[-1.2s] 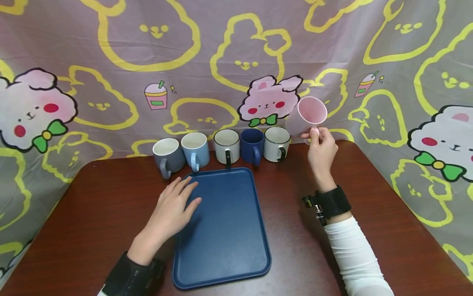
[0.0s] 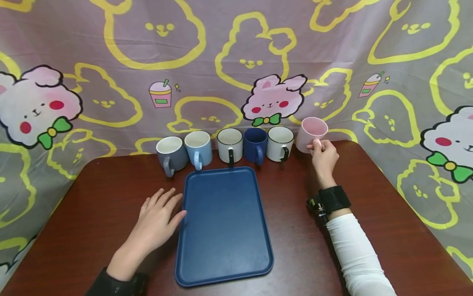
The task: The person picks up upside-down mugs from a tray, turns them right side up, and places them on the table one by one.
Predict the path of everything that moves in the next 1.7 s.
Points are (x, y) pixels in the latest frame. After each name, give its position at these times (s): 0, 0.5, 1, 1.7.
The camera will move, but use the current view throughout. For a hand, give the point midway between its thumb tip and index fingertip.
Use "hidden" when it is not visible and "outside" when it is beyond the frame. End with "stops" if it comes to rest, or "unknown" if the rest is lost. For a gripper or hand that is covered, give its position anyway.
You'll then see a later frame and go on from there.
pink mug: (311, 135) (308, 139) (306, 142) (304, 144)

